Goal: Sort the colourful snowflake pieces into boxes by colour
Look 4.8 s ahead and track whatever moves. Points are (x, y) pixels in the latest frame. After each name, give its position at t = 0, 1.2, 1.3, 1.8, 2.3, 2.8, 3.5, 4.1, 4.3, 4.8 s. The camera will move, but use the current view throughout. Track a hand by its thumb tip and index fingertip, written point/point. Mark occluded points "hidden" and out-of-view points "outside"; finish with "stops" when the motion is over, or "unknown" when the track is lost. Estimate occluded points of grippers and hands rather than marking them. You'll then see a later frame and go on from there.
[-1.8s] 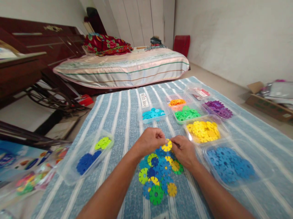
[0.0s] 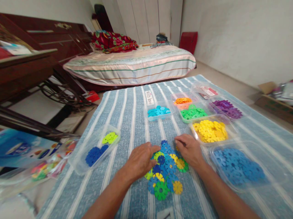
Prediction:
lime green snowflake piece: (158, 156) (145, 161) (133, 154) hidden hidden hidden hidden hidden hidden hidden
lime green snowflake piece: (149, 174) (149, 174) (149, 174) (149, 174) (147, 177) (135, 167) hidden hidden hidden hidden
left hand: (154, 163)/(160, 149) (144, 156)/(142, 158) (132, 149)/(130, 151) (103, 138)/(102, 138) (143, 180)/(143, 177) (132, 166)/(127, 171) (125, 144)/(125, 146) (144, 155)/(143, 152) (139, 152)/(137, 154) (99, 139)/(98, 138)

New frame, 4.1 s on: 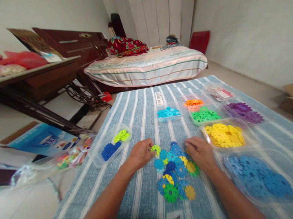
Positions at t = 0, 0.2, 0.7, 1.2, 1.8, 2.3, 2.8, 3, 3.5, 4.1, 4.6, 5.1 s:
left hand: (154, 153)/(153, 150) (150, 150)/(148, 152) (114, 135)/(113, 134) (148, 146)/(148, 150) (177, 152)/(173, 149) (180, 145)/(176, 149) (196, 143)/(195, 147) (182, 148)/(180, 149) (180, 149)/(178, 151) (186, 160)/(185, 154) (177, 169)/(179, 153) (163, 145)/(165, 139)

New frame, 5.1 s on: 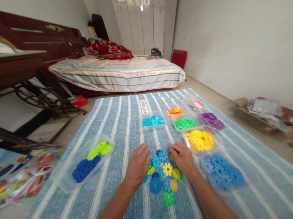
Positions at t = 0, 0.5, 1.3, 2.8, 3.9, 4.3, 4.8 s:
yellow snowflake piece: (168, 169) (168, 169) (172, 170) (173, 162) (187, 149) hidden hidden
left hand: (150, 156)/(151, 150) (159, 166)/(159, 156) (149, 157)/(149, 151) (143, 152)/(145, 148) (149, 162)/(146, 164) (146, 157)/(145, 159) (145, 158)/(145, 161)
right hand: (172, 149)/(168, 150) (168, 163)/(166, 155) (178, 172)/(173, 165) (176, 164)/(176, 160) (193, 151)/(192, 150) (179, 166)/(175, 164) (150, 163)/(148, 162)

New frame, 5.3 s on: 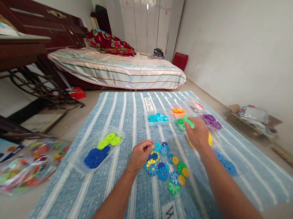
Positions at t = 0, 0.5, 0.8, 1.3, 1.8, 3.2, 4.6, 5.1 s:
blue snowflake piece: (163, 174) (163, 174) (164, 173) (178, 157) hidden hidden hidden hidden
dark blue snowflake piece: (154, 156) (154, 156) (154, 156) (154, 156) (154, 156) (159, 154) hidden hidden
left hand: (154, 146)/(155, 148) (154, 144)/(155, 144) (155, 143)/(156, 140) (155, 144)/(156, 143) (155, 144)/(157, 143) (160, 156)/(159, 156) (97, 151)/(96, 155) (163, 145)/(165, 143)
right hand: (184, 124)/(184, 122) (165, 176)/(164, 167) (167, 179)/(165, 171) (177, 157)/(178, 161) (196, 151)/(194, 149) (216, 153)/(216, 153) (180, 157)/(179, 159) (181, 155)/(179, 158)

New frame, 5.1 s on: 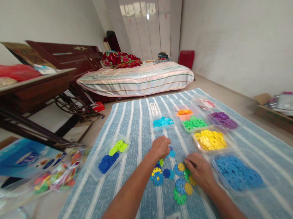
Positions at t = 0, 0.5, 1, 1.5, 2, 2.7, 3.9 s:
left hand: (168, 149)/(170, 148) (166, 148)/(165, 148) (106, 162)/(103, 165) (147, 161)/(147, 165) (159, 160)/(158, 161) (162, 158)/(162, 157) (150, 169)/(148, 172)

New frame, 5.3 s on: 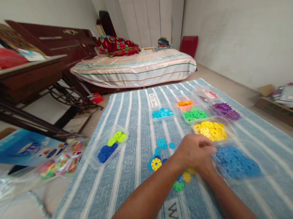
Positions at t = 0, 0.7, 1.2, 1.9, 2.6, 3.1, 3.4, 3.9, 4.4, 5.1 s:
turquoise snowflake piece: (150, 166) (150, 166) (150, 166) (150, 166) (151, 163) (150, 143) hidden hidden hidden hidden
turquoise snowflake piece: (172, 145) (172, 145) (172, 145) (172, 145) (172, 145) (172, 145) (172, 145) (172, 145) (172, 145) (171, 139)
left hand: (210, 151)/(211, 151) (155, 152)/(155, 153) (159, 152)/(157, 152) (159, 118)/(157, 122) (147, 169)/(148, 166) (151, 143)/(147, 145) (158, 119)/(158, 122) (163, 147)/(165, 146) (164, 147)/(166, 146) (171, 139)/(169, 139)

